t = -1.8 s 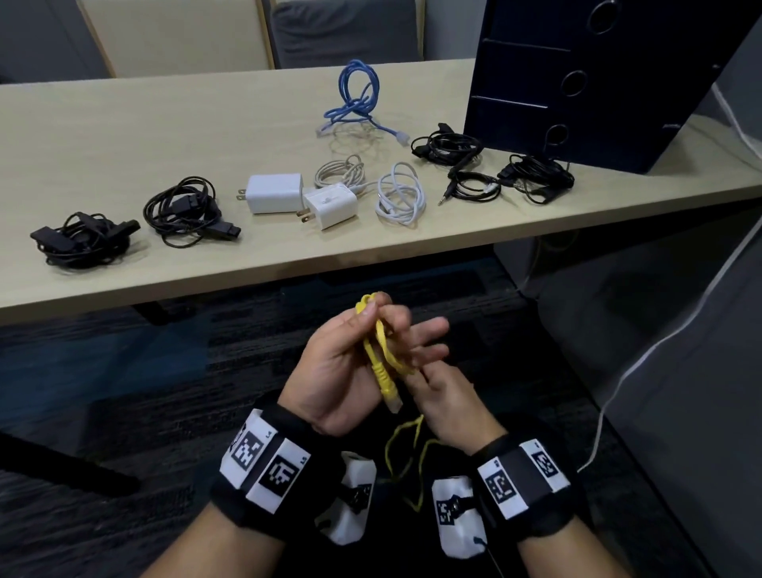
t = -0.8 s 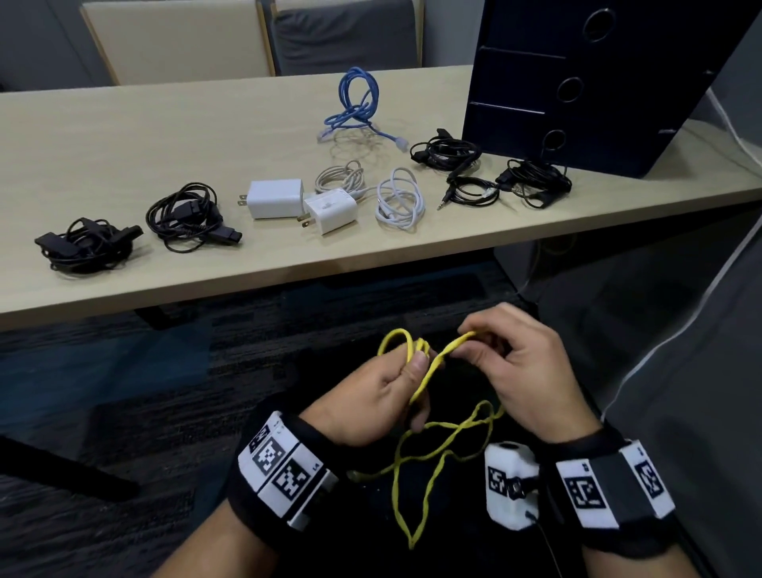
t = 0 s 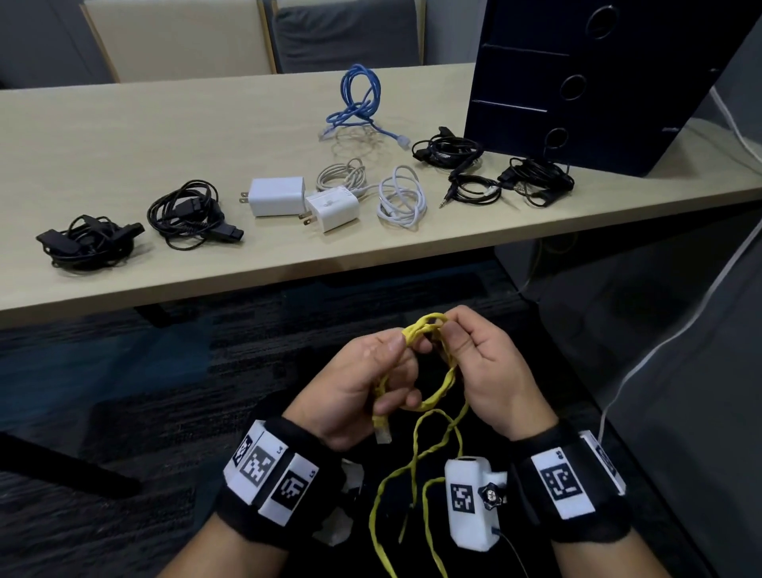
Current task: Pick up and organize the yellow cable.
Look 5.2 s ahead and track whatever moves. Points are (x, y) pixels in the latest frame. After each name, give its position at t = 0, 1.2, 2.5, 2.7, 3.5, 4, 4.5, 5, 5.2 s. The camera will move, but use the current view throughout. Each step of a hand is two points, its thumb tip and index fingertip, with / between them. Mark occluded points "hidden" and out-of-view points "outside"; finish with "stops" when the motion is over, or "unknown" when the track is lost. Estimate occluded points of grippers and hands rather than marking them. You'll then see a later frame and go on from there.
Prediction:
yellow ethernet cable: (438, 375) (380, 340) (420, 361) (435, 356) (396, 288) (463, 393) (423, 415) (412, 381) (428, 368)
left hand: (405, 324)/(431, 351) (351, 277)/(363, 282) (425, 322)/(437, 333) (420, 328)/(433, 380) (326, 286)/(336, 308) (426, 348)/(424, 374) (412, 357)/(410, 362) (393, 319)/(387, 327) (436, 344)/(414, 339)
right hand: (440, 322)/(431, 345) (383, 434)/(393, 438) (418, 375)/(436, 372) (429, 370)/(469, 351) (518, 343)/(526, 373) (476, 332)/(480, 358) (459, 340)/(469, 338) (428, 390)/(429, 390) (445, 352)/(449, 363)

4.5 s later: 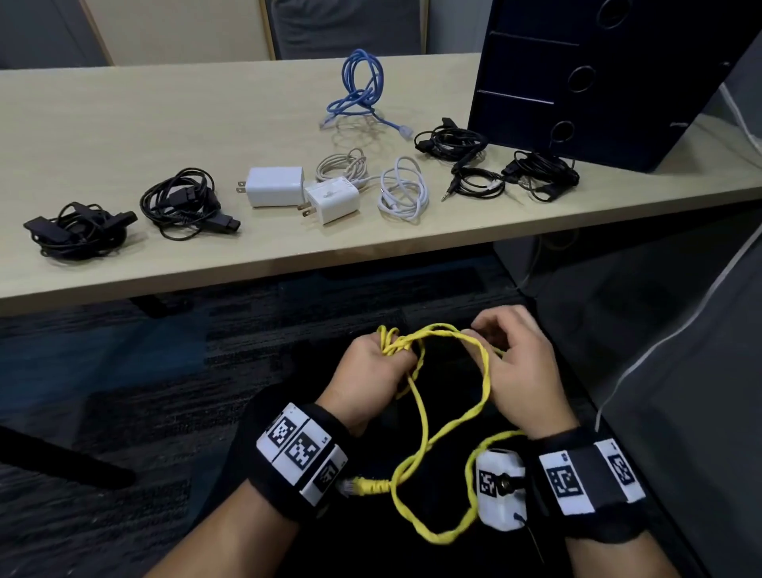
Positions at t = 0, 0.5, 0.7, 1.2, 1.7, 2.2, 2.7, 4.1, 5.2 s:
yellow ethernet cable: (423, 411) (411, 377) (428, 364) (445, 346) (446, 330) (427, 319) (458, 314) (449, 347) (456, 382)
left hand: (412, 352)/(410, 357) (393, 313)/(387, 322) (437, 340)/(414, 335) (417, 367)/(412, 353) (401, 353)/(397, 341) (376, 350)/(365, 338) (413, 371)/(412, 350) (383, 367)/(381, 360) (405, 369)/(404, 377)
right hand: (460, 336)/(470, 334) (428, 386)/(429, 386) (445, 348)/(449, 359) (470, 326)/(471, 337) (445, 347)/(449, 347) (535, 307)/(542, 301) (467, 335)/(484, 315) (562, 301)/(556, 326) (517, 350)/(527, 366)

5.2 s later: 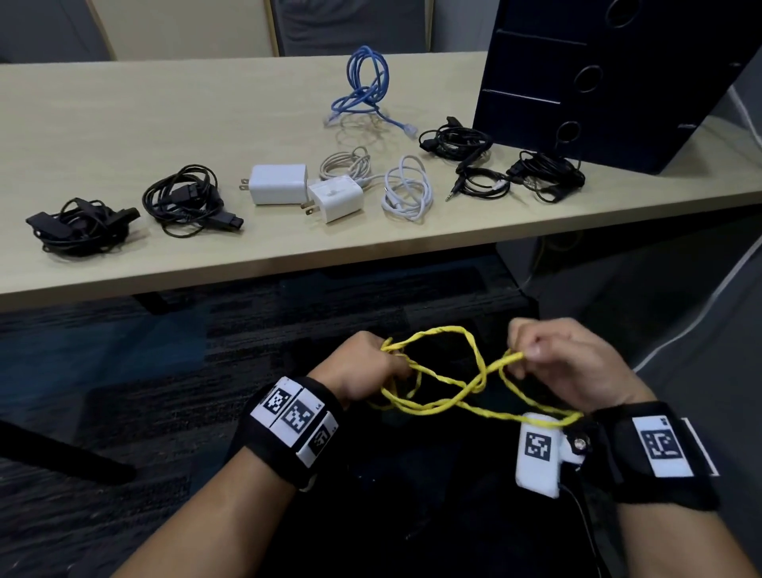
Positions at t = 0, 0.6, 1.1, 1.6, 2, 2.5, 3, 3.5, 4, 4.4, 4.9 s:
yellow ethernet cable: (458, 384) (427, 382) (424, 352) (435, 377) (412, 355) (401, 316) (404, 347) (406, 331) (403, 350) stops
left hand: (407, 370)/(406, 377) (391, 371)/(384, 383) (389, 355)/(383, 376) (416, 369)/(404, 378) (396, 352)/(393, 365) (399, 322)/(375, 355) (381, 314)/(389, 336) (381, 320)/(389, 343) (381, 307)/(395, 292) (375, 301)/(403, 306) (383, 301)/(394, 298)
right hand: (520, 352)/(531, 369) (466, 368)/(463, 353) (454, 349)/(450, 347) (455, 340)/(478, 356) (462, 353)/(460, 323) (473, 297)/(475, 319) (426, 321)/(404, 308) (396, 340)/(413, 327) (410, 331)/(399, 315) (422, 313)/(411, 336) (422, 303)/(402, 318)

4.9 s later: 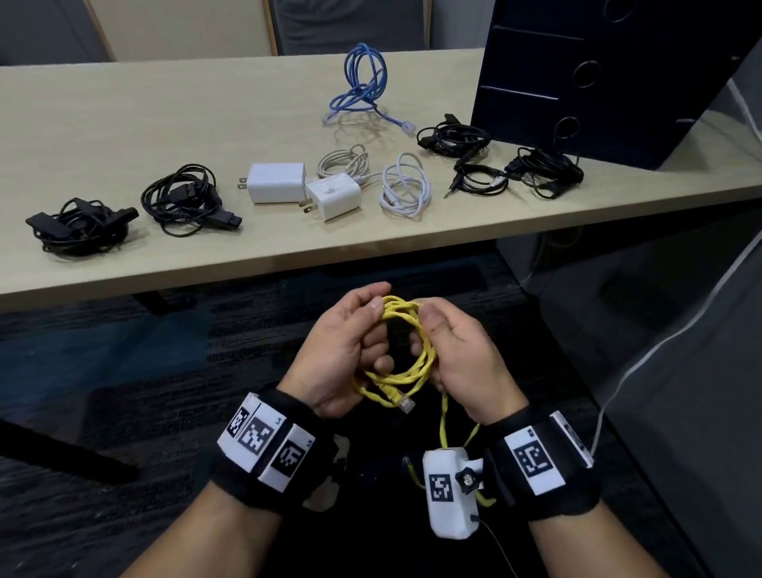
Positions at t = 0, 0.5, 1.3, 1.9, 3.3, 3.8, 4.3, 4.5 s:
yellow ethernet cable: (399, 352) (398, 354) (373, 341) (401, 372) (384, 315) (381, 315) (360, 293) (359, 305)
left hand: (381, 298)/(393, 295) (363, 284)/(381, 316) (365, 280)/(372, 301) (413, 319)/(416, 368) (330, 256)/(349, 282) (336, 256)/(361, 288) (302, 239)/(327, 251) (320, 243)/(341, 260)
right hand: (421, 300)/(401, 315) (418, 299)/(407, 324) (395, 391)/(406, 393) (395, 362)/(426, 341) (435, 331)/(419, 360) (455, 318)/(459, 351) (411, 368)/(413, 374) (399, 399)/(391, 394)

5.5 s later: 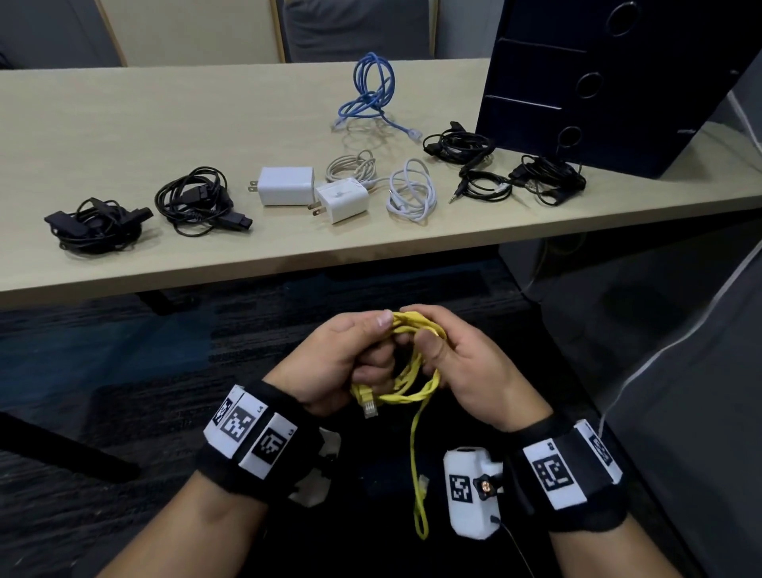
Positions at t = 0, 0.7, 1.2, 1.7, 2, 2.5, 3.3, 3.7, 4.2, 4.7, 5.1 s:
yellow ethernet cable: (407, 369) (404, 376) (412, 350) (407, 354) (407, 344) (405, 353) (390, 341) (382, 356) (362, 306) (394, 306) (421, 308)
left hand: (389, 314)/(400, 342) (431, 320)/(419, 345) (402, 301)/(409, 321) (391, 277)/(400, 314) (369, 284)/(381, 310) (424, 293)/(413, 322) (375, 290)/(370, 314) (383, 297)/(374, 318) (335, 250)/(338, 278) (355, 256)/(371, 280) (382, 264)/(401, 284)
right hand: (422, 332)/(397, 321) (417, 320)/(424, 330) (423, 321)/(414, 306) (418, 318)/(410, 297) (428, 321)/(423, 303) (426, 315)/(411, 300) (529, 272)/(518, 285) (549, 266)/(536, 281) (411, 368)/(417, 344) (448, 319)/(446, 350) (485, 290)/(491, 329)

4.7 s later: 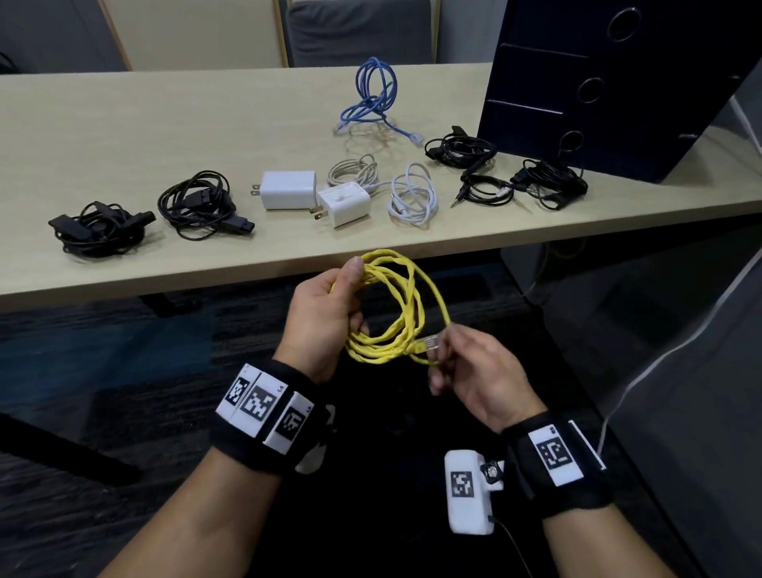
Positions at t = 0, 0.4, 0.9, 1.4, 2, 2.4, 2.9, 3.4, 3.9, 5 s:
yellow ethernet cable: (395, 310) (422, 312) (414, 310) (406, 307) (411, 341) (423, 340) (434, 331) (420, 322) (414, 298) (400, 317)
left hand: (356, 260)/(372, 284) (383, 268)/(402, 288) (380, 266)/(386, 294) (386, 279)/(383, 311) (392, 305)/(378, 331) (395, 291)/(399, 322) (407, 282)/(416, 314) (390, 272)/(397, 305) (393, 278)/(385, 317) (362, 259)/(366, 285)
right hand: (449, 324)/(447, 354) (486, 295)/(493, 333) (470, 290)/(470, 301) (394, 335)/(417, 313) (458, 265)/(464, 260) (546, 276)/(552, 273) (418, 315)/(404, 327) (457, 306)/(460, 307) (399, 336)/(392, 332) (492, 327)/(482, 322)

